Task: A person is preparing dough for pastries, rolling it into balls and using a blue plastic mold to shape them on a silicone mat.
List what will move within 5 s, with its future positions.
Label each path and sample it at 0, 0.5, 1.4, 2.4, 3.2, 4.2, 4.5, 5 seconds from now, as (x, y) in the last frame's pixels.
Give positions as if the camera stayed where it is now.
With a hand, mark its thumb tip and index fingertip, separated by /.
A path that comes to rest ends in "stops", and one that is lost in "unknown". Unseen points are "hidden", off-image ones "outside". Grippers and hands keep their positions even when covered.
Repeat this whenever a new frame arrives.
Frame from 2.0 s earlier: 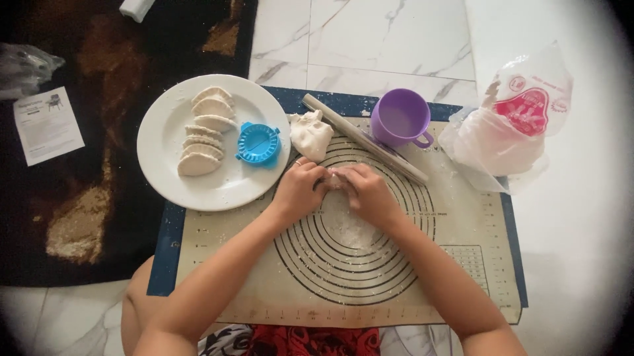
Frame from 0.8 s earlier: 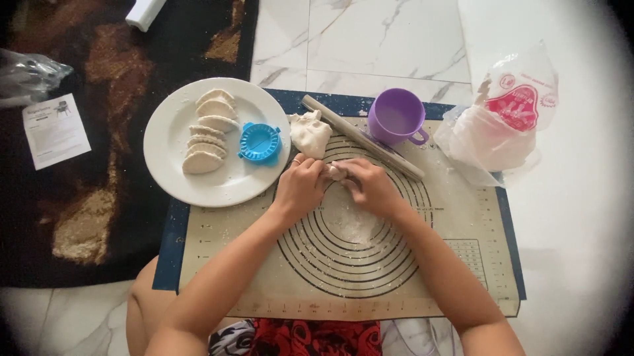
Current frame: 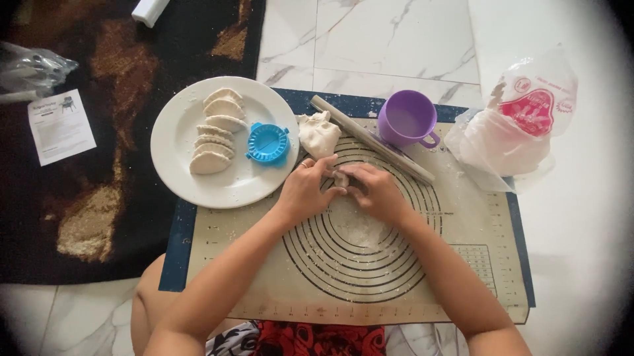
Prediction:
left hand: (341, 189)/(335, 159) (336, 181)/(334, 159) (330, 186)/(328, 170) (336, 174)/(335, 179) (339, 176)/(340, 163) (337, 181)/(335, 167) (332, 183)/(334, 173) (328, 178)/(331, 179)

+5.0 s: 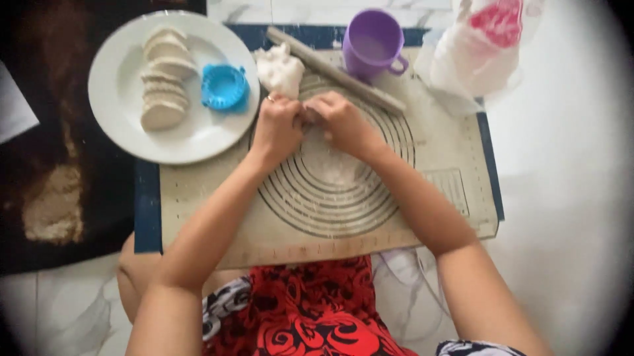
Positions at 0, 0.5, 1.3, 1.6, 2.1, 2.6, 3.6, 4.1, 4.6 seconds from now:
small piece of dough: (309, 113) (315, 109) (311, 117) (310, 115) (314, 123) (323, 126) stops
left hand: (300, 118)/(303, 119) (307, 111)/(308, 112) (307, 126)/(306, 94) (311, 127)/(308, 96) (311, 130)/(305, 102) (321, 128)/(315, 128) (320, 140)/(310, 138) (316, 130)/(312, 116) (314, 137)/(311, 124)
right hand: (325, 123)/(306, 105) (323, 113)/(313, 100) (312, 127)/(314, 115) (315, 119)/(313, 112) (323, 128)/(315, 120) (327, 131)/(324, 117) (327, 132)/(324, 116) (323, 144)/(315, 113) (321, 137)/(318, 117)

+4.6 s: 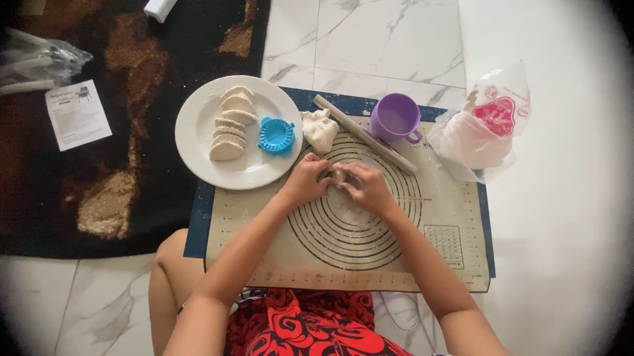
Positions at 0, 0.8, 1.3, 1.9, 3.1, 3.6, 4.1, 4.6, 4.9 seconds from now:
left hand: (332, 181)/(331, 170) (330, 174)/(329, 177) (335, 182)/(331, 178) (331, 181)/(330, 181) (329, 189)/(334, 162) (326, 186)/(333, 168) (376, 172)/(374, 136) (372, 188)/(354, 146) (375, 184)/(354, 142)
right hand: (339, 184)/(339, 168) (341, 177)/(338, 171) (344, 183)/(340, 178) (342, 182)/(339, 181) (337, 182)/(334, 179) (376, 159)/(387, 146) (381, 159)/(387, 146) (388, 167)/(387, 148) (388, 161)/(389, 142)

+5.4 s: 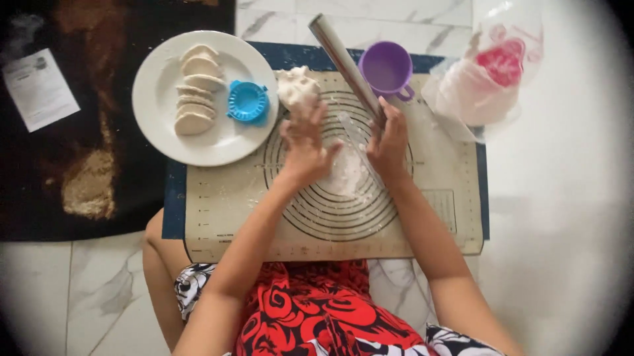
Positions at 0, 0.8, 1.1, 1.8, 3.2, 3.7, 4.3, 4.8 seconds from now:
metal rolling pin: (354, 79) (335, 102) (319, 162) (318, 158) (315, 157) (316, 161) (317, 171) (314, 160)
left hand: (346, 142)/(326, 102) (327, 179)/(327, 162) (324, 157)/(309, 132) (315, 129)/(287, 91) (310, 130)/(274, 92) (313, 138)/(278, 101) (316, 161)/(283, 122) (313, 132)/(277, 94)
right hand: (372, 123)/(380, 99) (358, 137)/(365, 118) (350, 169)/(350, 155) (336, 142)/(358, 109) (335, 126)/(364, 101) (338, 133)/(366, 110) (337, 153)/(368, 128) (338, 130)/(365, 102)

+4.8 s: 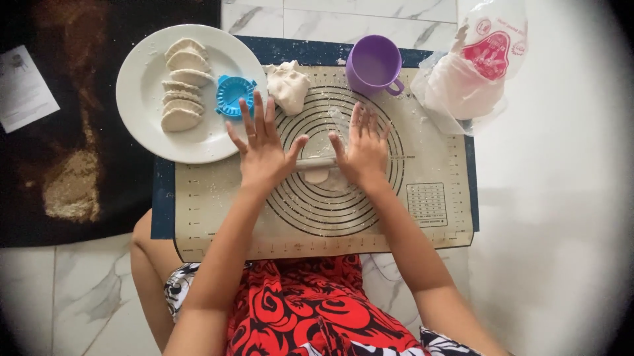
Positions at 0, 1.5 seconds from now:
metal rolling pin: (309, 164) (296, 185)
left hand: (307, 137)/(270, 99) (308, 169)/(267, 131)
right hand: (332, 134)/(358, 105) (339, 184)/(336, 166)

